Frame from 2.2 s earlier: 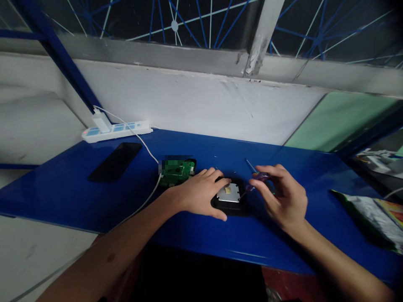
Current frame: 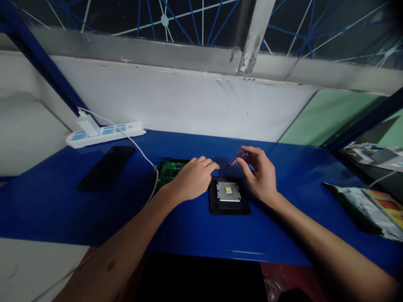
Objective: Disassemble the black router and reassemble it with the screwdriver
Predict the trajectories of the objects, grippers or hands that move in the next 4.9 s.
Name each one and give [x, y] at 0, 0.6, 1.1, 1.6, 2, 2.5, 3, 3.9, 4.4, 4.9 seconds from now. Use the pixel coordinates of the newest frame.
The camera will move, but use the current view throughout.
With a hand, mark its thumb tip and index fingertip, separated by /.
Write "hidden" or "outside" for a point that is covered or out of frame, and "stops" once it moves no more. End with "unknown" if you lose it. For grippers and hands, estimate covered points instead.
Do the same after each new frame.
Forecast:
clear purple and red screwdriver: [234, 162] [238, 170] [235, 173] stops
left hand: [208, 172]/[218, 170] [205, 171]/[213, 172] [206, 172]/[213, 175] [210, 177]/[215, 187] [210, 182]/[215, 195] stops
right hand: [239, 161]/[241, 149] [249, 161]/[251, 152] [245, 165]/[246, 155] [246, 164]/[247, 154] [247, 164]/[247, 154] [246, 165]/[247, 155] [247, 164]/[248, 154] [246, 167]/[246, 156] stops

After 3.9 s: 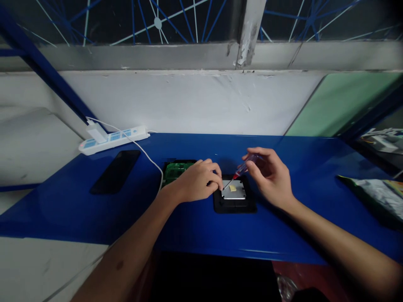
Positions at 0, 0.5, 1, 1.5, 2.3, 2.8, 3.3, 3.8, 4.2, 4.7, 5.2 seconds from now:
clear purple and red screwdriver: [239, 172] [239, 172] [239, 172] [239, 171] [225, 170] stops
left hand: [213, 181]/[220, 193] [213, 181]/[220, 193] [213, 181]/[220, 193] [213, 180]/[220, 193] [232, 220]/[233, 174] [228, 222]/[230, 178] [229, 222]/[233, 178] [229, 223]/[235, 178] [229, 222]/[238, 173] [229, 222]/[233, 179] [229, 221]/[232, 181]
right hand: [247, 163]/[248, 152] [247, 163]/[248, 151] [247, 165]/[247, 152] [247, 165]/[246, 151] [235, 168]/[225, 148] [238, 168]/[231, 152] [237, 171]/[230, 155] [231, 175]/[229, 158] [231, 177]/[228, 156] [228, 174]/[230, 154] [230, 172]/[227, 155]

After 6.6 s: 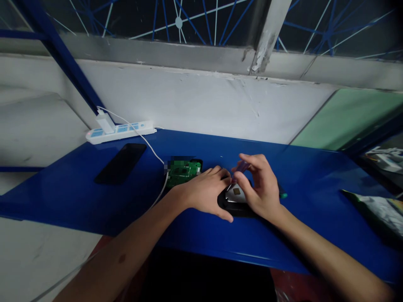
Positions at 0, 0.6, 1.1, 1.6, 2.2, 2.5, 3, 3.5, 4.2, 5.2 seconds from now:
right hand: [238, 176]/[240, 156] [239, 175]/[240, 157] [248, 174]/[244, 150] [239, 176]/[239, 159] [244, 175]/[240, 158] [249, 174]/[242, 152] [236, 175]/[239, 157] [235, 173]/[236, 158] [246, 174]/[241, 153] [235, 174]/[233, 161]

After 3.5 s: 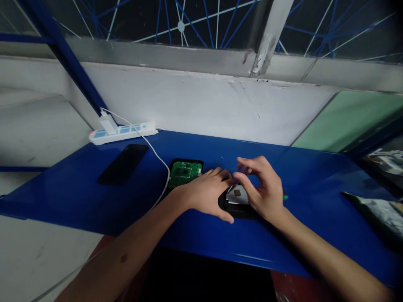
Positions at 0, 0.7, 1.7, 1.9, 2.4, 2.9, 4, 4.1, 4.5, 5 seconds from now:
clear purple and red screwdriver: [236, 175] [237, 177] [232, 177] [233, 178] [235, 175] [260, 161] [259, 174] stops
left hand: [232, 225]/[236, 186] [233, 224]/[239, 184] [232, 224]/[236, 185] [232, 224]/[235, 185] [232, 225]/[236, 187] [233, 225]/[237, 186] [232, 225]/[239, 187] [234, 225]/[240, 188] [253, 233]/[259, 195] [236, 208]/[238, 170]
right hand: [236, 174]/[237, 159] [246, 175]/[242, 154] [236, 175]/[234, 163] [235, 174]/[236, 162] [240, 174]/[238, 156] [255, 157]/[255, 148] [275, 161]/[272, 160] [276, 160]/[273, 159] [280, 157]/[275, 156] [283, 156]/[277, 156]

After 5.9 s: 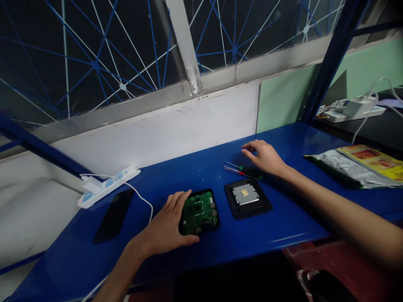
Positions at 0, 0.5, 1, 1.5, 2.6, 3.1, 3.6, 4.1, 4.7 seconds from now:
green circuit board: [199, 212] [211, 203] [212, 201] [211, 202] [211, 200] [209, 198] [208, 194] [205, 192] [205, 189]
black router case tray: [200, 214] [212, 205] [211, 202] [210, 203] [210, 203] [211, 204] [213, 213] stops
left hand: [195, 240]/[191, 192] [212, 228]/[206, 185] [211, 226]/[202, 184] [212, 230]/[202, 183] [210, 231]/[201, 182] [209, 232]/[197, 178] [208, 219]/[193, 174] [207, 214]/[191, 175] [207, 209]/[192, 174]
right hand: [243, 151]/[241, 151] [241, 154]/[239, 154] [237, 159]/[236, 157] [233, 221]/[223, 192] [234, 204]/[218, 190] [231, 202]/[216, 178] [231, 198]/[218, 173] [227, 211]/[213, 169] [225, 204]/[211, 167]

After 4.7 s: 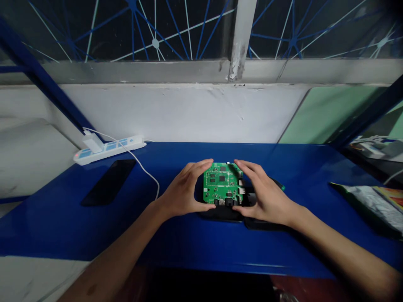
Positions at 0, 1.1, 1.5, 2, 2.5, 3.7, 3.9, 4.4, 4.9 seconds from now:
green circuit board: [223, 185] [223, 186] [223, 186] [232, 186] [232, 187] [224, 186] stops
left hand: [215, 206]/[215, 165] [213, 207]/[214, 167] [220, 209]/[227, 170] [227, 206]/[238, 166] [241, 223]/[218, 155] [214, 206]/[217, 166] [215, 207]/[218, 168] stops
right hand: [237, 207]/[237, 163] [236, 208]/[236, 164] [234, 209]/[236, 164] [235, 214]/[246, 160] [234, 225]/[241, 159] [238, 211]/[244, 155] stops

